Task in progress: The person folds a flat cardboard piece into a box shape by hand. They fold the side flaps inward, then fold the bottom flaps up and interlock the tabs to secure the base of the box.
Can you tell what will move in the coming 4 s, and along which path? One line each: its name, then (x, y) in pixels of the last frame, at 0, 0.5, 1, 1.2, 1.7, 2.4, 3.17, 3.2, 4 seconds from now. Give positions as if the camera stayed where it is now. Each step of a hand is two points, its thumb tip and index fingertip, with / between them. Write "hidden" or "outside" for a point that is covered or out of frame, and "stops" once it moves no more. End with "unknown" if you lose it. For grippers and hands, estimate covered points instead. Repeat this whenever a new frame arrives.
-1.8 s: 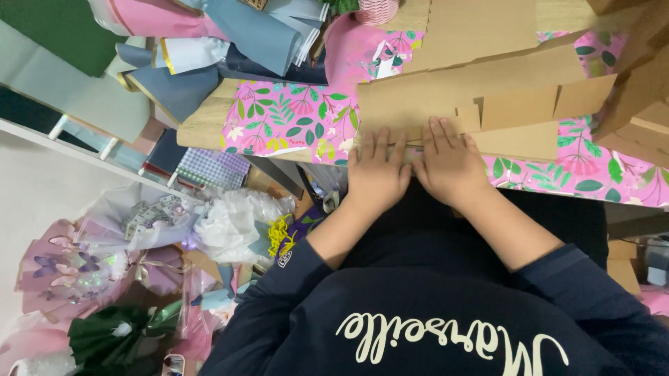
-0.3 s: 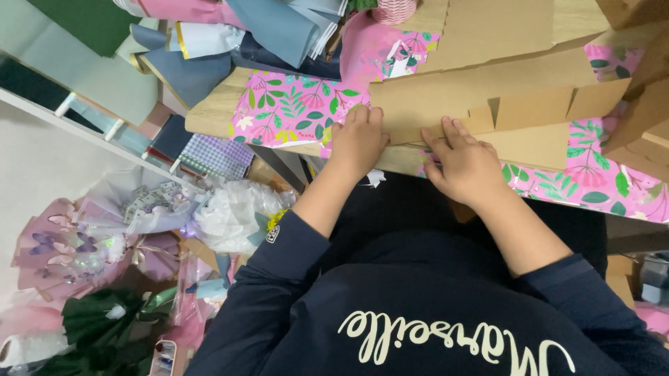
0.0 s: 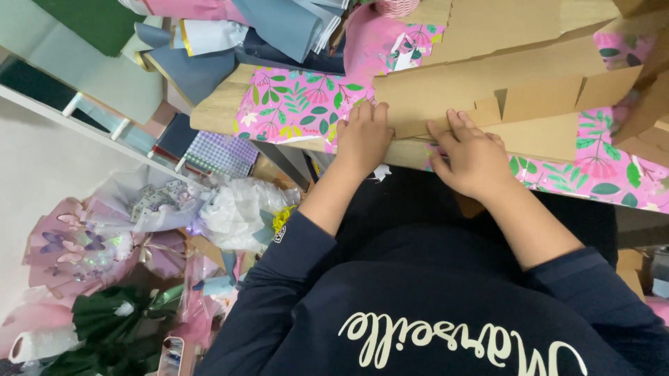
brown cardboard box blank with flaps: (500, 86) (494, 86) (497, 86) (495, 83) (505, 98) (510, 110) (502, 112) (502, 112) (509, 62)
left hand: (391, 133)/(381, 108) (404, 138)/(399, 111) (416, 150)/(409, 131) (411, 147)/(408, 139) (432, 140)/(430, 140) (385, 105)/(403, 101) (390, 113)/(389, 114) (390, 111)/(390, 113) (395, 67)/(414, 70)
right hand: (433, 157)/(431, 128) (444, 142)/(436, 139) (430, 155)/(429, 155) (436, 149)/(432, 150) (447, 145)/(443, 152) (439, 185)/(441, 183) (427, 190)/(430, 194) (427, 189)/(430, 193) (466, 140)/(470, 140)

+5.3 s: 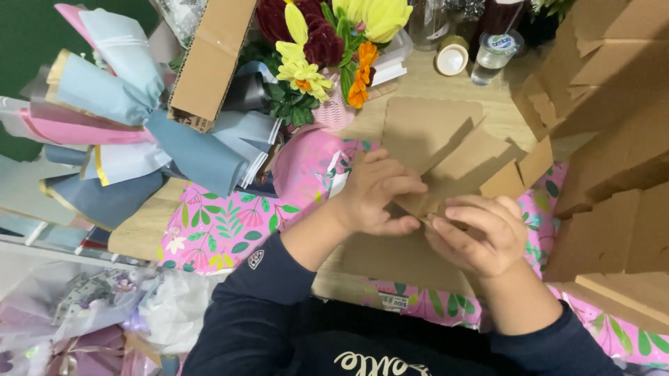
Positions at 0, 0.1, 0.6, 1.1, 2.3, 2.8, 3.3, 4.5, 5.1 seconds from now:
brown cardboard box blank with flaps: (465, 172) (463, 168) (460, 168) (465, 164) (465, 156) (465, 159) (464, 150) (467, 153) (473, 153)
left hand: (422, 229)/(430, 188) (420, 222)/(423, 188) (406, 219)/(421, 192) (408, 200)/(402, 179) (413, 191)/(423, 194) (414, 197)/(420, 188) (420, 213)/(421, 204) (410, 198)/(416, 202) (412, 200)/(424, 197)
right hand: (430, 220)/(435, 227) (428, 214)/(432, 222) (428, 218)/(429, 227) (435, 203)/(432, 209) (445, 223)/(439, 238) (445, 216)/(442, 234) (449, 217)/(442, 229) (438, 212)/(433, 224) (443, 207)/(437, 220)

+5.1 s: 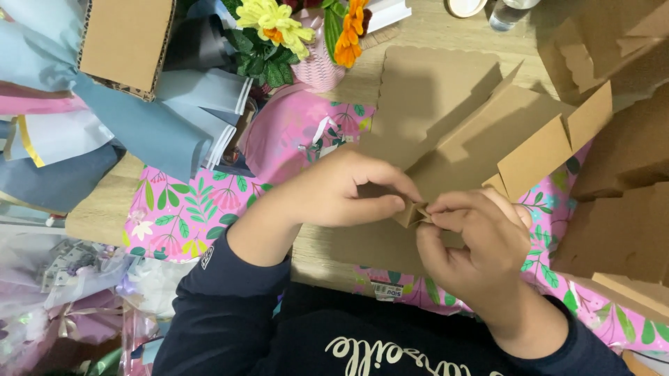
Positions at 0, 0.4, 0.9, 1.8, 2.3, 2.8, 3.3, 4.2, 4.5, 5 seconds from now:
brown cardboard box blank with flaps: (486, 144) (486, 143) (484, 135) (484, 133) (487, 138) (481, 150) (473, 150) (463, 132) stops
left hand: (404, 203)/(419, 199) (407, 215)/(418, 204) (408, 210)/(417, 201) (406, 201)/(416, 195) (408, 193)/(412, 192) (405, 198)/(400, 188) (398, 198)/(388, 189) (365, 190)/(356, 181) (368, 179)/(359, 174) (363, 191)/(358, 183)
right hand: (442, 210)/(434, 228) (433, 207)/(437, 225) (431, 200)/(430, 210) (427, 189)/(425, 196) (418, 192)/(418, 184) (401, 198)/(401, 193) (391, 201)/(393, 194) (377, 190)/(370, 187) (377, 182)/(377, 179) (375, 190)/(375, 184)

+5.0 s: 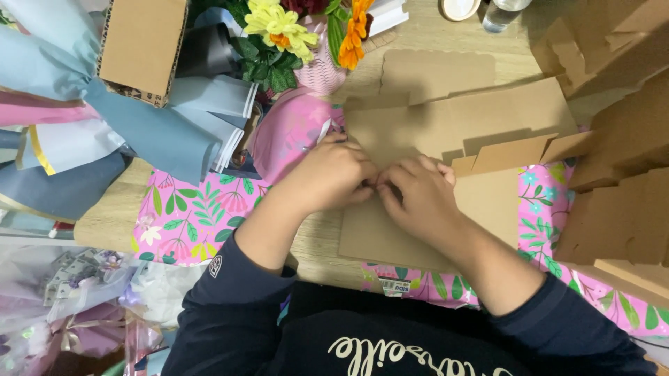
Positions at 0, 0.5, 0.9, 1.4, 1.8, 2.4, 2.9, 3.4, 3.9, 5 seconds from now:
brown cardboard box blank with flaps: (465, 128) (463, 133) (453, 146) (453, 159) (465, 168) (459, 163) (408, 166) (421, 189) (438, 181) (455, 182)
left hand: (371, 191)/(365, 183) (378, 175)/(373, 164) (338, 130)/(339, 119) (347, 163)/(361, 151) (363, 183)/(367, 179) (344, 185)/(351, 173) (372, 261)/(370, 252) (416, 297)/(414, 301) (419, 266)/(414, 260) (468, 275)/(464, 274)
right hand: (383, 189)/(383, 183) (381, 202)/(380, 196) (369, 224)/(372, 215) (375, 211)/(388, 197) (368, 206)/(382, 199) (362, 240)/(363, 223) (405, 282)/(397, 272) (428, 304)/(434, 287) (435, 279)/(443, 278) (490, 285)/(472, 274)

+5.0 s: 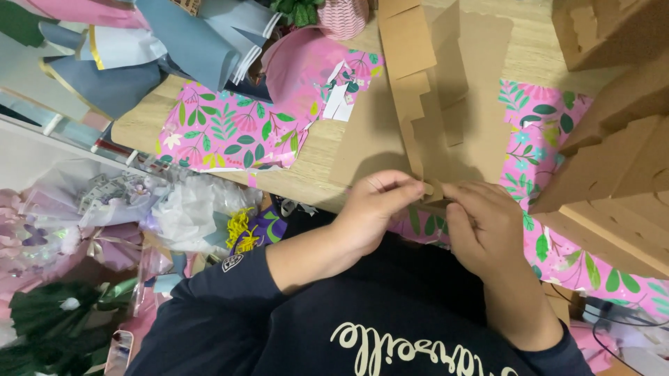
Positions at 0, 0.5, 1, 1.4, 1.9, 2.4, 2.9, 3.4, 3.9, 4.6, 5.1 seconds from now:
brown cardboard box blank with flaps: (431, 99) (429, 93) (417, 93) (408, 96) (402, 89) (395, 92) (400, 85) (399, 83) (407, 83) (418, 86) (421, 89)
left hand: (429, 186)/(427, 188) (415, 184)/(417, 187) (406, 180)/(407, 182) (395, 183)/(393, 188) (379, 175)/(377, 183) (373, 176)/(372, 183) (370, 169)/(370, 176) (371, 167)/(369, 176) (359, 178)/(376, 165) (375, 179)/(380, 181) (378, 182)/(379, 183)
right hand: (447, 199)/(433, 189) (433, 197)/(431, 195) (409, 195)/(419, 184) (420, 191)/(409, 185) (394, 184)/(387, 180) (383, 180)/(380, 176) (387, 176)/(383, 170) (378, 173)/(375, 170) (389, 180)/(387, 180) (389, 188)/(397, 177) (388, 193)/(396, 189)

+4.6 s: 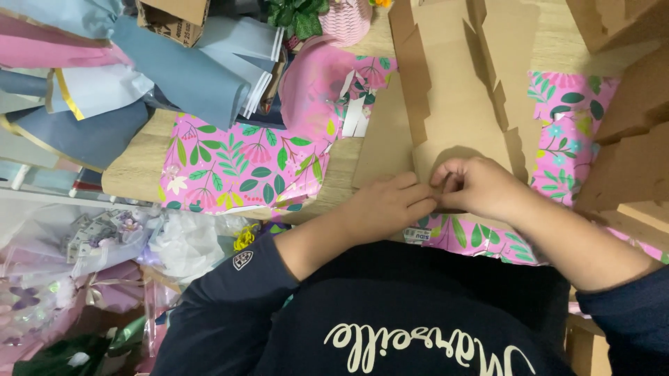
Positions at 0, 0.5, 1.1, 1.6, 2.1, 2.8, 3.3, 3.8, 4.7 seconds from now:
brown cardboard box blank with flaps: (455, 96) (462, 101) (458, 100) (461, 97) (450, 98) (449, 98) (460, 78) (458, 73) (468, 109)
left hand: (425, 204)/(431, 206) (435, 210)/(433, 209) (438, 199)/(438, 201) (436, 194)/(430, 199) (394, 165)/(402, 151) (383, 116)/(387, 113) (394, 129)/(394, 125) (389, 149)/(377, 137) (398, 132)/(401, 102)
right hand: (431, 204)/(434, 190) (432, 211)/(436, 204) (445, 205)/(445, 205) (465, 194)/(471, 187) (484, 153)/(492, 143) (489, 160)/(487, 145) (494, 138)/(494, 118) (468, 151)/(487, 113) (497, 138)/(523, 127)

